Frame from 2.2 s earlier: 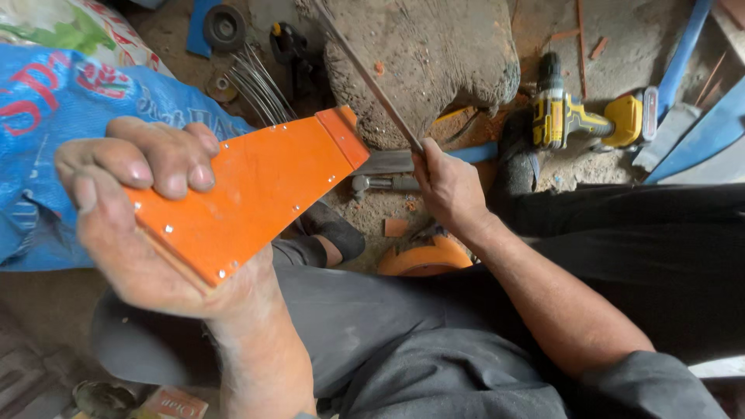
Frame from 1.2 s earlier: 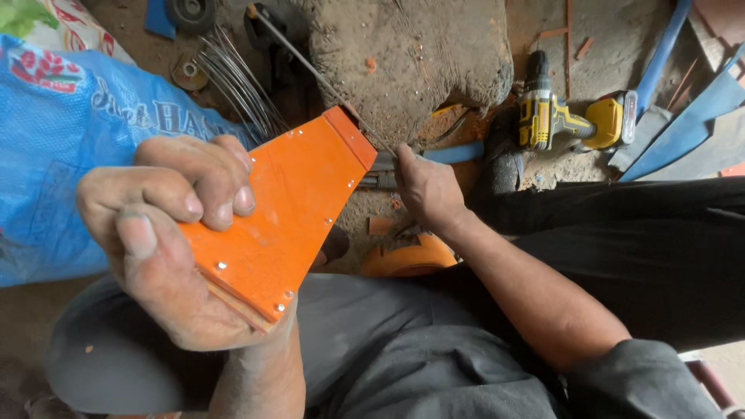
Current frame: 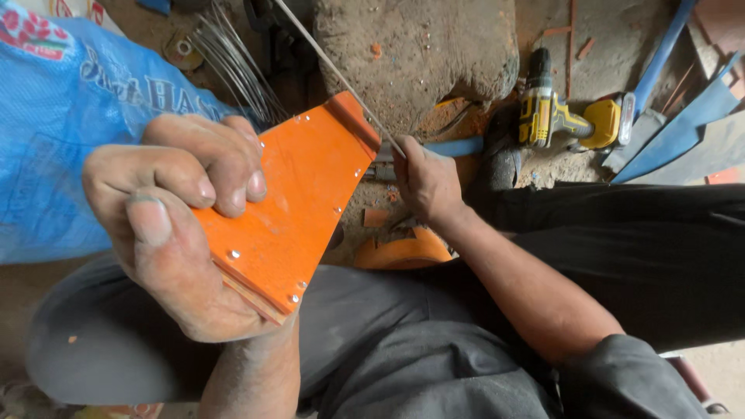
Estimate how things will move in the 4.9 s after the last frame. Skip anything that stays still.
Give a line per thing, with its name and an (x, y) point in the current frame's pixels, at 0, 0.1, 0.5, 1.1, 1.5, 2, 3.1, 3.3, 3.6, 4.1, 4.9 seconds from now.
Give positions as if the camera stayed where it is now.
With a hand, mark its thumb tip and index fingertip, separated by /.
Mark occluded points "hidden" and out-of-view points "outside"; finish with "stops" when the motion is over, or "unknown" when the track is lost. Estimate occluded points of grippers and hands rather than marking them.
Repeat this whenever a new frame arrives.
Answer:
orange plastic knife sheath: (291, 192) (289, 187) (287, 186) (212, 171) (178, 158) (228, 133) (349, 147) (330, 158) (344, 175) (384, 221) (403, 250)
long steel machete: (347, 85) (339, 76) (340, 75) (357, 86) (381, 87) (392, 87) (450, 39) (458, 56) (434, 89) (342, 135) (377, 130)
left hand: (135, 222)/(198, 208) (135, 223)/(198, 209) (127, 219)/(193, 209) outside/(81, 200) outside/(48, 168) (27, 134)/(105, 151) (370, 214)/(306, 68) (360, 213)/(265, 67) (380, 218)/(273, 97) (399, 246)/(337, 198) (393, 298)/(356, 199)
right hand: (395, 153)/(399, 149) (393, 151)/(397, 146) (398, 153)/(402, 148) (391, 146)/(401, 150) (397, 142)/(399, 148) (403, 142)/(405, 153) (449, 162)/(433, 166) (462, 198)/(439, 194) (458, 245)/(441, 226) (438, 290)/(441, 267) (434, 287)/(437, 257)

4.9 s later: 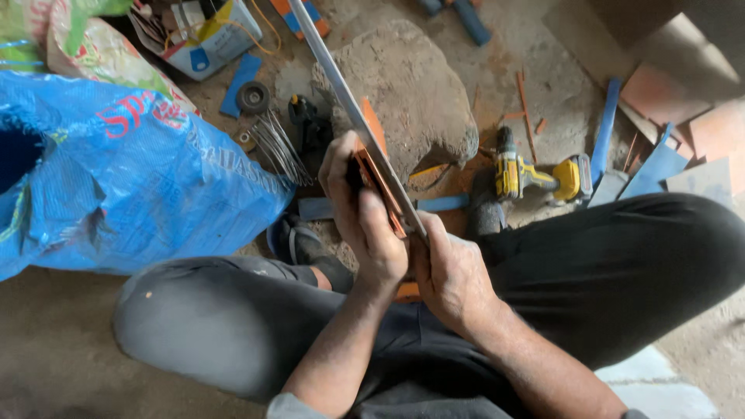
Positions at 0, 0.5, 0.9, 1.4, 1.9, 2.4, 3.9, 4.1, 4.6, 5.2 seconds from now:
orange plastic knife sheath: (376, 175) (370, 174) (371, 163) stops
long steel machete: (363, 130) (361, 132) (348, 134) (352, 125) (348, 129) (355, 129) (393, 131) (354, 130) (349, 132) (371, 132)
left hand: (370, 199)/(348, 150) (384, 214)/(345, 150) (388, 207)/(346, 149) (393, 206)/(348, 147) (394, 205)/(348, 146) (392, 204)/(350, 151) stops
right hand: (413, 244)/(411, 215) (421, 251)/(416, 223) (416, 248)/(413, 222) (419, 241)/(416, 217) (414, 241)/(411, 217) (418, 242)/(416, 221) (428, 239)/(426, 220) (412, 236)/(412, 222) (416, 243)/(415, 226) (415, 243)/(415, 230)

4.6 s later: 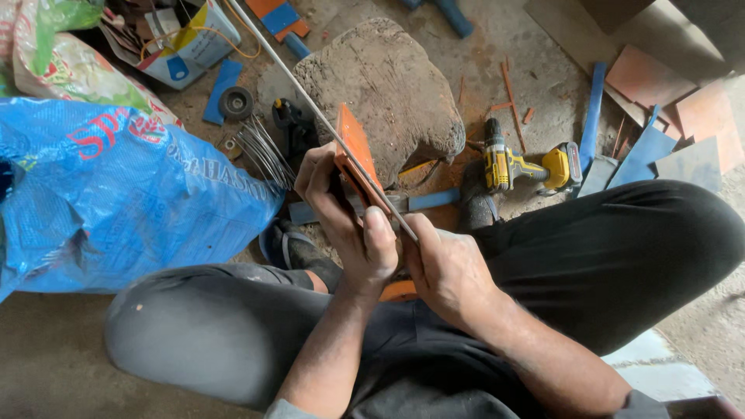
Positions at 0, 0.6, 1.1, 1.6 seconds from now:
orange plastic knife sheath: (357, 161) (354, 165) (344, 166) (333, 154)
long steel machete: (333, 133) (356, 132) (347, 135) (297, 159)
left hand: (378, 212)/(333, 151) (372, 212)/(331, 153) (336, 210)/(310, 151) (306, 205)/(286, 150)

